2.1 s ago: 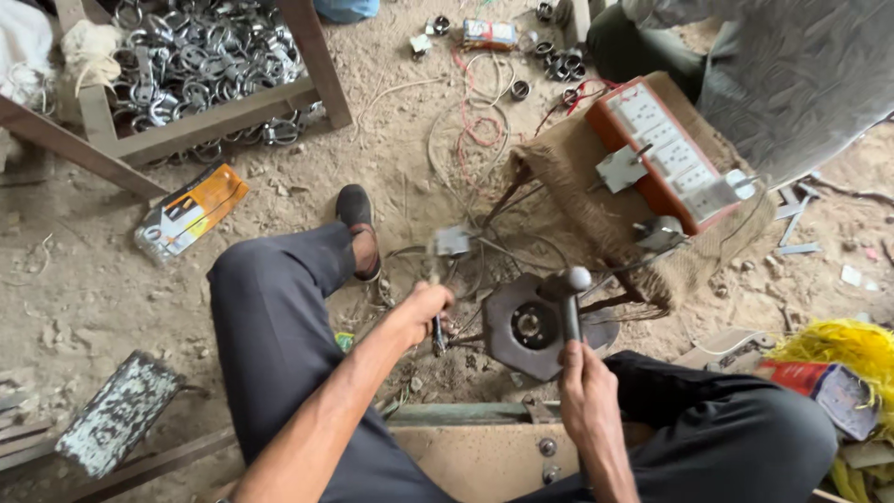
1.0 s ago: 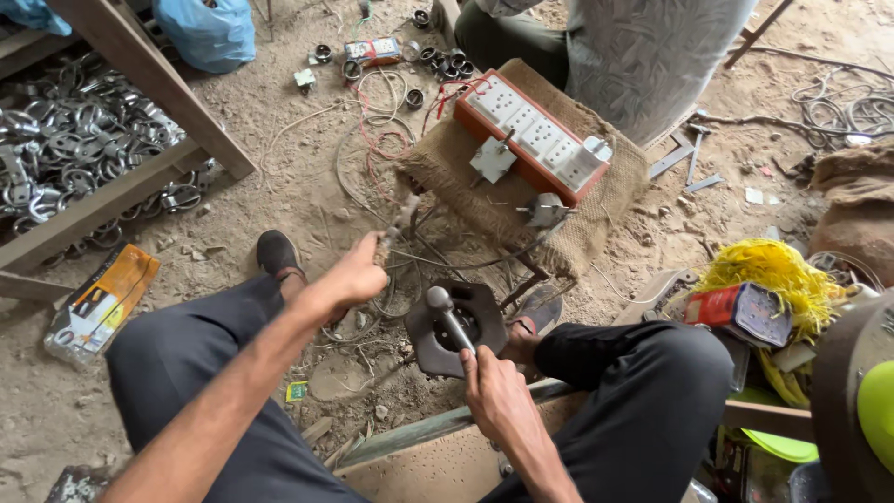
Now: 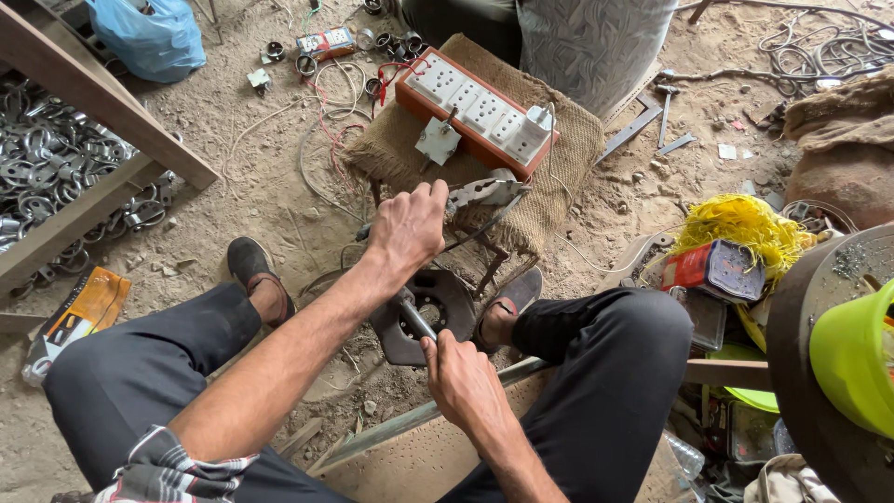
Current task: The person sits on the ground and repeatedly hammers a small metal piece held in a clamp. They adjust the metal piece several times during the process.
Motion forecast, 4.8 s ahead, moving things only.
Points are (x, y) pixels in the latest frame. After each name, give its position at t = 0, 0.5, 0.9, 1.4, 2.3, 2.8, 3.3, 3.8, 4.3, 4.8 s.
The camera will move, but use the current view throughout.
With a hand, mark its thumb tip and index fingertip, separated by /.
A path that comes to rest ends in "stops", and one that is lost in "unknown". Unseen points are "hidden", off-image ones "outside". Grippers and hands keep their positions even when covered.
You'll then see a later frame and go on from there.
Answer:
ball-peen hammer: (418, 323) (423, 323) (421, 320) (425, 311) (428, 293) (417, 303) (427, 298) (416, 299) (404, 305) (401, 306)
locking pliers clamp: (447, 205) (439, 215) (420, 228) (311, 320) (359, 339) stops
small square metal piece with shaft: (501, 189) (493, 193) (482, 188) (353, 255) (402, 288) (404, 288) (401, 288) (405, 289) (406, 301) (401, 301)
left hand: (420, 204)/(427, 204) (416, 239)/(418, 227) (411, 245)/(415, 235) (319, 346)/(325, 330) (349, 363)/(353, 332) (355, 361)/(352, 327) (352, 359)/(351, 327) (357, 362)/(357, 331) (360, 357)/(358, 326) (358, 363)/(368, 346)
right hand: (425, 339)/(443, 357) (430, 340)/(447, 356) (429, 338)/(447, 356) (434, 325)/(446, 347) (423, 320)/(438, 337) (422, 324)/(437, 346) (428, 317)/(440, 343) (411, 325)/(428, 340) stops

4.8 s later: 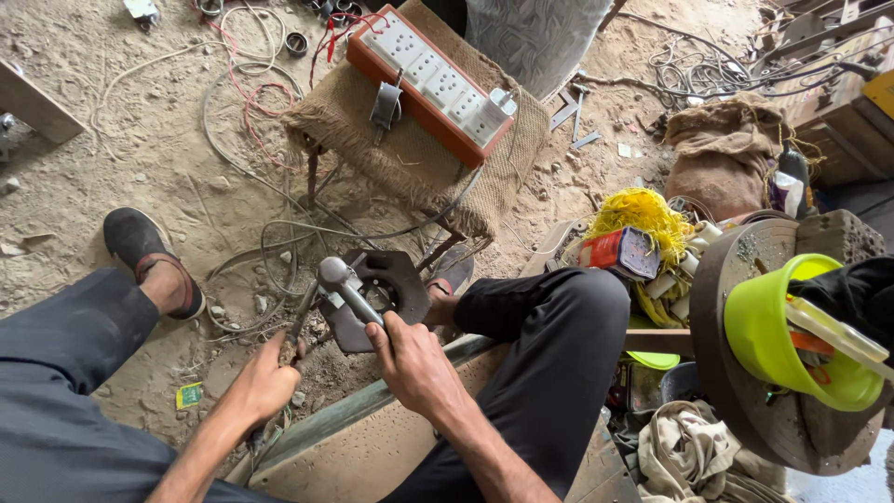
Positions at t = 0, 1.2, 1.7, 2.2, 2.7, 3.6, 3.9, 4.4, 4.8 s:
ball-peen hammer: (359, 306) (363, 314) (362, 299) (378, 299) (373, 287) (379, 297) (364, 308) (380, 294) (388, 291)
locking pliers clamp: (291, 347) (292, 346) (294, 333) (304, 338) (311, 332) (307, 322) (310, 325) (297, 314) (301, 314)
small square metal piece with shaft: (335, 296) (333, 290) (330, 284) (346, 281) (358, 278) (348, 271) (346, 268) (331, 260) (335, 260)
left hand: (290, 369)/(299, 349) (292, 374)/(281, 332) (295, 364)/(287, 322) (300, 369)/(290, 327) (304, 366)/(304, 339) (304, 354)/(293, 316) (303, 356)/(294, 315) (291, 349)/(288, 320) (295, 345)/(291, 321)
right hand: (368, 326)/(386, 340) (372, 337)/(385, 348) (379, 322)/(391, 323) (388, 320)/(398, 340) (377, 311)/(389, 323) (385, 318)/(399, 336) (378, 323)/(396, 336) (389, 315)/(401, 334) (388, 313)/(397, 328)

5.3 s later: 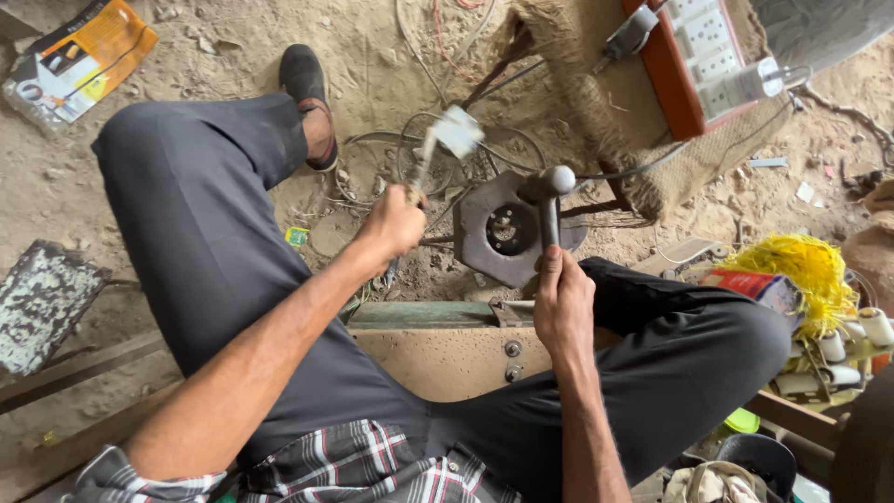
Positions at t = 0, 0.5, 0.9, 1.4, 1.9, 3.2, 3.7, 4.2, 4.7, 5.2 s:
ball-peen hammer: (549, 224) (525, 230) (549, 229) (550, 234) (557, 226) (524, 233) (535, 233) (553, 237) (536, 228) (529, 237)
locking pliers clamp: (415, 191) (430, 194) (438, 176) (457, 171) (446, 197) (433, 227) (433, 228) (425, 228) (416, 231) (418, 232)
small square metal piece with shaft: (457, 131) (462, 123) (453, 105) (489, 108) (507, 145) (492, 197) (500, 200) (494, 196) (480, 198) (479, 201)
left hand: (412, 224)/(423, 214) (438, 230)/(446, 205) (447, 197)/(444, 189) (462, 200)/(446, 178) (437, 225)/(437, 183) (417, 255)/(421, 213) (418, 253)/(421, 213) (412, 244)/(416, 227) (414, 246)/(422, 221) (416, 251)/(414, 214)
right hand: (553, 247)/(537, 273) (533, 251)/(526, 274) (557, 253)/(543, 271) (557, 252)/(544, 280) (559, 244)/(544, 276) (522, 256)/(529, 277) (530, 255)/(527, 274) (547, 259)/(547, 265) (538, 253)/(538, 278) (535, 257)/(536, 284)

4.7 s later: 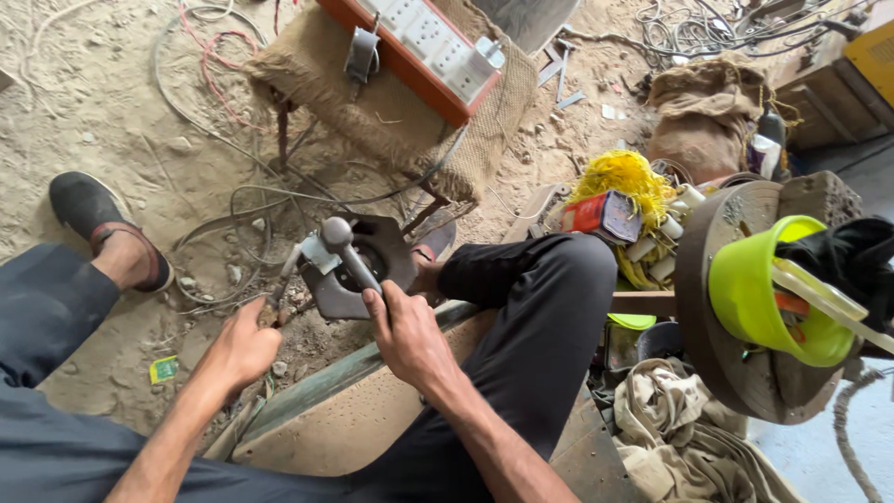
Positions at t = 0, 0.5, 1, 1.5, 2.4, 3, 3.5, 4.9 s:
locking pliers clamp: (268, 313) (273, 313) (277, 314) (274, 315) (280, 307) (275, 309) (282, 293) (281, 288)

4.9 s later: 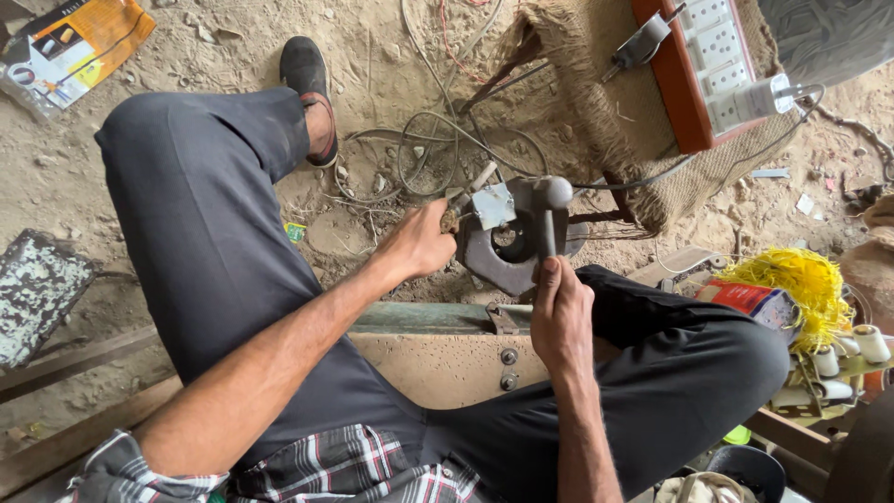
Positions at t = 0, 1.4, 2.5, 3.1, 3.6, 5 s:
locking pliers clamp: (450, 217) (437, 237) (434, 227) (422, 231) (422, 231) (436, 223)
left hand: (436, 245)/(438, 208) (427, 263)/(428, 217) (422, 249)/(422, 210) (413, 251)/(425, 221) (411, 252)/(419, 217) (425, 243)/(426, 204)

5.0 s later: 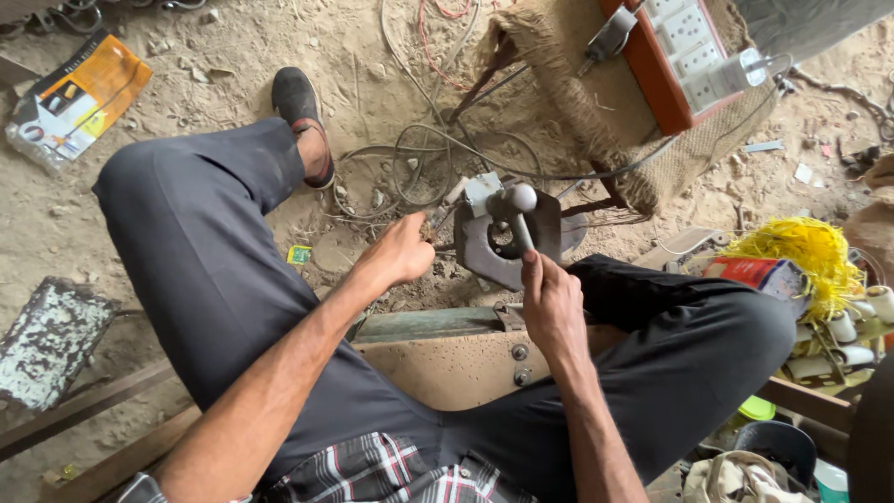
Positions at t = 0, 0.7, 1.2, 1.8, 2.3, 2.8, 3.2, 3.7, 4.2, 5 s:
ball-peen hammer: (522, 233) (511, 259) (521, 259) (516, 239) (509, 238) (532, 236) stops
locking pliers clamp: (429, 228) (433, 219) (434, 223) (436, 228) (434, 229) (434, 218) (434, 223) (417, 205) (432, 236) (434, 225)
left hand: (419, 249)/(418, 211) (420, 245)/(419, 212) (422, 244)/(423, 215) (423, 254)/(425, 216) (425, 251)/(425, 212) (419, 243)/(420, 206) (420, 244)/(420, 210) (413, 233)/(414, 191) (424, 263)/(427, 217) (427, 257)/(424, 211)
right hand: (532, 249)/(529, 277) (529, 258)/(536, 293) (536, 254)/(555, 300) (516, 248)/(533, 282) (524, 245)/(526, 291) (522, 249)/(531, 283) (528, 242)/(533, 274) stops

